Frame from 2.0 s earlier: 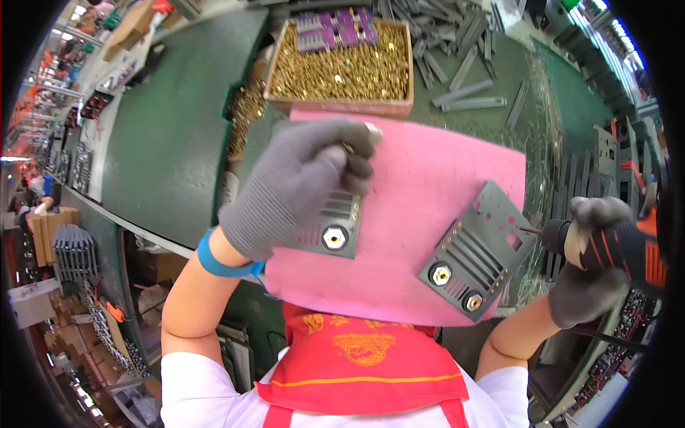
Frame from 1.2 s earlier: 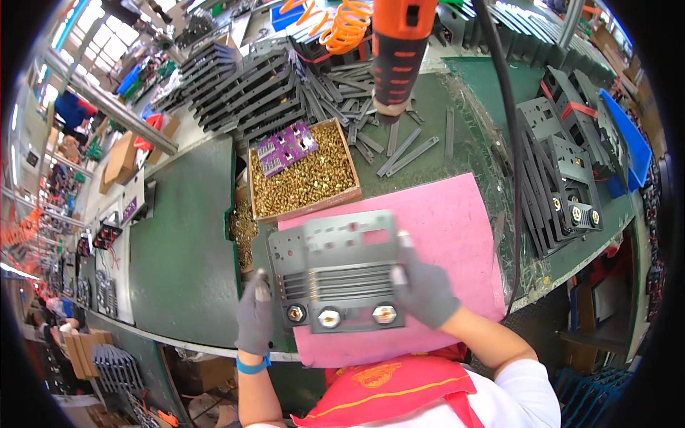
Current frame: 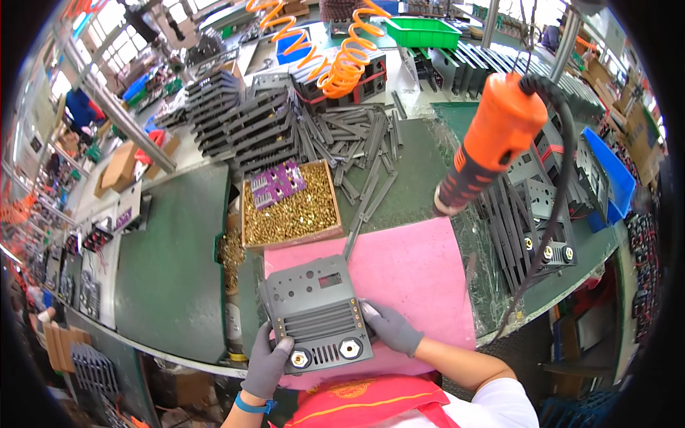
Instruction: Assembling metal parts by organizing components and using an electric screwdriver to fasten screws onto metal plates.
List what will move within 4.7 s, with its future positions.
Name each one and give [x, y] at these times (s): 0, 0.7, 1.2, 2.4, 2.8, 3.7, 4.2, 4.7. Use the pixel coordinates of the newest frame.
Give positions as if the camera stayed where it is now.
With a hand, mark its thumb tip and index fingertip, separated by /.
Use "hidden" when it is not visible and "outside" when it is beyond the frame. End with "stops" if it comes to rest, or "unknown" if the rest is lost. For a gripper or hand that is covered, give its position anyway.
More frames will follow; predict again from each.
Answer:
gray metal panel with fitted slats: [318, 312] [447, 182] [438, 158] [468, 155] stops
bunch of gray metal strips: [348, 139] [348, 139] [348, 139] [363, 147] [390, 216] [371, 244] stops
gray metal strip: hidden hidden hidden hidden hidden [385, 312] [350, 351] [348, 355]
gray metal strip: hidden hidden hidden hidden hidden [384, 277] [360, 314] [347, 347]
left hand: [289, 341]/[279, 321] [396, 263]/[373, 231] [379, 266]/[376, 245] [388, 264]/[380, 239] [377, 268]/[370, 249] [368, 322]/[371, 306] [326, 357]/[322, 351] [329, 366]/[327, 353]
right hand: [362, 308]/[353, 302] [464, 188]/[459, 180] [453, 157]/[452, 142] [353, 139]/[366, 127] [384, 199]/[388, 188] [420, 285]/[410, 272] [402, 303]/[388, 291] [383, 338]/[366, 328]

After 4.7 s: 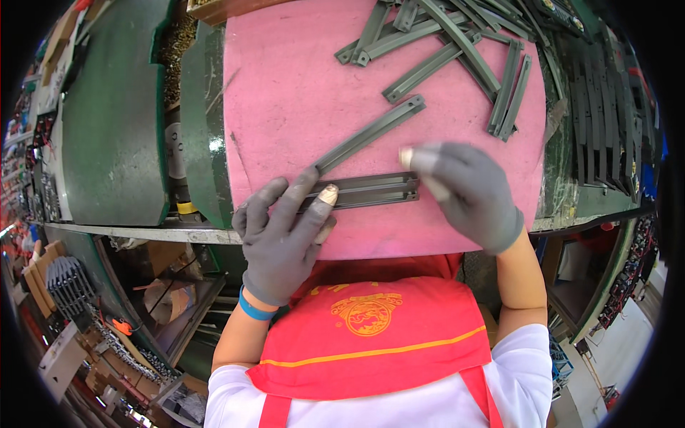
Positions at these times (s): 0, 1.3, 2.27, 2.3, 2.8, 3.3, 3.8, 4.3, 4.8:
gray metal strip: [359, 199] [309, 200] [309, 200] [309, 200] [309, 200] [309, 200] [309, 200] [296, 191] [309, 154]
gray metal strip: [359, 183] [304, 186] [304, 186] [304, 186] [304, 186] [304, 186] [304, 186] [296, 178] [291, 144]
gray metal strip: [430, 66] [430, 66] [294, 157] [284, 166] [265, 176] [265, 176] [265, 176] [285, 168] [278, 134]
gray metal strip: hidden [441, 97] [441, 97] [441, 97] [415, 94] [419, 124] [290, 156] [302, 157] [276, 127]
gray metal strip: [367, 136] [465, 199] stops
gray metal strip: hidden hidden [486, 140] [483, 153] [483, 174] stops
gray metal strip: hidden hidden [425, 57] [425, 57] [451, 94] [438, 93] [467, 152] stops
left hand: [327, 217]/[326, 193] [444, 153]/[468, 135] [260, 178]/[274, 147] [251, 184]/[261, 153] [392, 105]/[400, 91] [368, 138]/[379, 123] [227, 177]/[232, 159] [296, 203]/[265, 157] [366, 192]/[347, 152]
right hand: [426, 179]/[404, 154] [490, 165]/[483, 144] [505, 161]/[511, 145] [507, 167]/[511, 152] [463, 85]/[442, 67] [450, 95]/[446, 80] [475, 140]/[478, 133] [352, 187]/[331, 163] [288, 113]/[262, 117]

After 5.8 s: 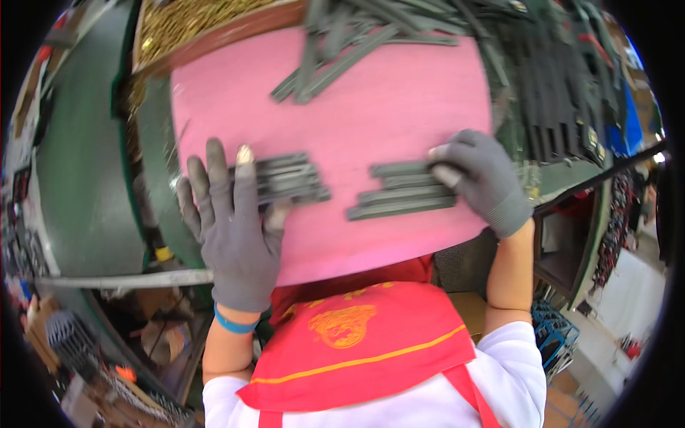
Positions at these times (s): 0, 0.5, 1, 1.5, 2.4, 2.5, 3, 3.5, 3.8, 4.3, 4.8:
gray metal panel with brass terminals: hidden hidden hidden hidden [314, 140] [261, 164] [247, 188] stops
gray metal panel with brass terminals: hidden [577, 97] [588, 70] [566, 71] [447, 170] [435, 158] [404, 160] stops
gray metal strip: [289, 198] [261, 212] stops
gray metal strip: [284, 184] [258, 201] stops
gray metal strip: [278, 172] [253, 191] stops
gray metal strip: [273, 162] [247, 182] stops
left hand: [284, 201]/[245, 156] [294, 212]/[239, 163] [284, 212]/[234, 167] [305, 218]/[259, 175] [274, 222]/[253, 181] [216, 236]/[189, 194] [181, 191]/[160, 133] [249, 8]/outside [244, 2]/outside outside outside
right hand: [442, 172]/[438, 155] [589, 155]/[587, 106] [583, 119]/[585, 91] [561, 98]/[567, 72] [420, 257]/[409, 239] [410, 250]/[396, 215] [424, 208]/[447, 126] unknown

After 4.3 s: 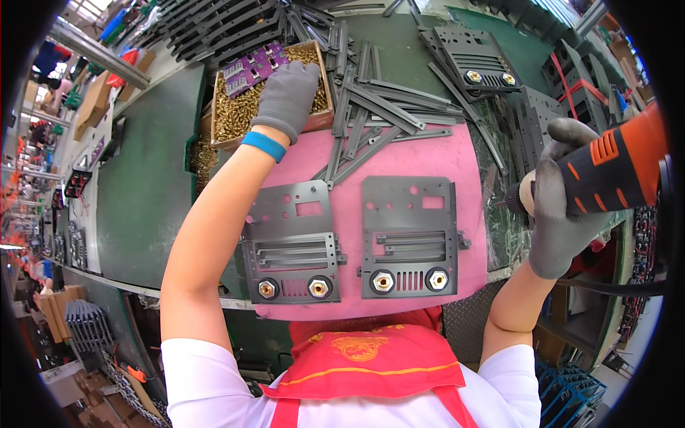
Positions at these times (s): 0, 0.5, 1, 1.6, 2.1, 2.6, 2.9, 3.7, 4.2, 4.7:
orange and black electric screwdriver: [605, 171] [587, 179] [490, 247] [432, 259] [454, 266] [475, 222] [487, 217] [496, 228] [512, 218] [543, 229]
handful of brass screws: hidden [266, 98] [385, 271] [395, 277] [398, 286] hidden hidden hidden hidden hidden
brass screw: hidden hidden hidden [414, 261] [430, 246] [449, 227] [460, 222] [457, 234] stops
left hand: [300, 84]/[305, 77] [257, 83]/[268, 76] [392, 246]/[413, 237] [396, 238]/[424, 263] [405, 240]/[439, 267] [382, 309]/[397, 291] [404, 310]/[415, 295] [399, 320]/[415, 300] [401, 319]/[415, 301] [424, 298]/[427, 279]
right hand: [536, 156]/[559, 125] [528, 183]/[535, 137] [612, 275]/[598, 247] [565, 254]/[535, 227] [586, 254]/[563, 229] [582, 227]/[562, 205] [582, 208]/[565, 187] [577, 228]/[563, 221] [593, 222]/[583, 220] [631, 230]/[626, 229]

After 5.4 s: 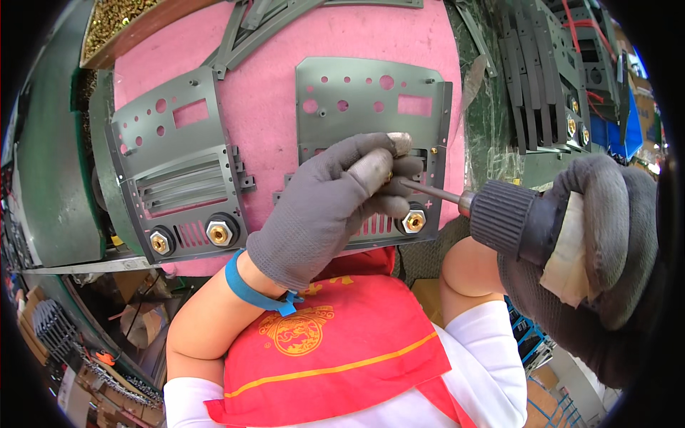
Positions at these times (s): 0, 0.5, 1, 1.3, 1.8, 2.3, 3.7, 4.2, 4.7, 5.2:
orange and black electric screwdriver: [557, 233] [567, 225] [561, 217] [553, 225] [541, 246] [542, 242] [541, 181] [529, 180] [518, 192] [532, 236]
handful of brass screws: [387, 180] [367, 203] [362, 196] [364, 203] [366, 213] [368, 215] hidden hidden hidden [368, 192]
brass screw: hidden hidden hidden hidden [382, 189] [385, 185] [446, 159] [443, 162] [411, 159] [411, 159]
left hand: [388, 159]/[402, 145] [388, 142]/[413, 166] [360, 126]/[405, 163] [371, 131]/[412, 178] [370, 140]/[414, 190] [366, 133]/[413, 185] [345, 259]/[364, 237] [347, 261]/[360, 244] [343, 261]/[343, 237] [364, 156]/[383, 156]
right hand: [647, 268]/[639, 261] [645, 311]/[641, 304] unknown

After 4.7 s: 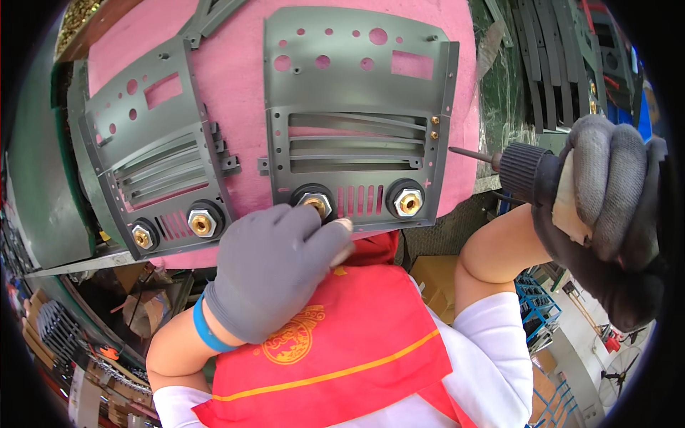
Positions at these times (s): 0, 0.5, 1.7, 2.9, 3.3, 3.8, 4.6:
orange and black electric screwdriver: [573, 190] [565, 237] [608, 277] [562, 184] [544, 175] [564, 194] [578, 248]
handful of brass screws: hidden [372, 173] [336, 193] hidden hidden hidden [366, 171]
left hand: [343, 251]/[343, 224] [367, 130]/[389, 130] [352, 116]/[383, 132] [332, 244]/[347, 224] [327, 251]/[345, 230] [361, 238]/[363, 208] [347, 131]/[389, 162]
right hand: [564, 286]/[598, 210] [519, 231]/[548, 179] [443, 281]/[551, 212] [634, 302]/[633, 250] [595, 318]/[597, 273] [606, 328]/[619, 296] unknown

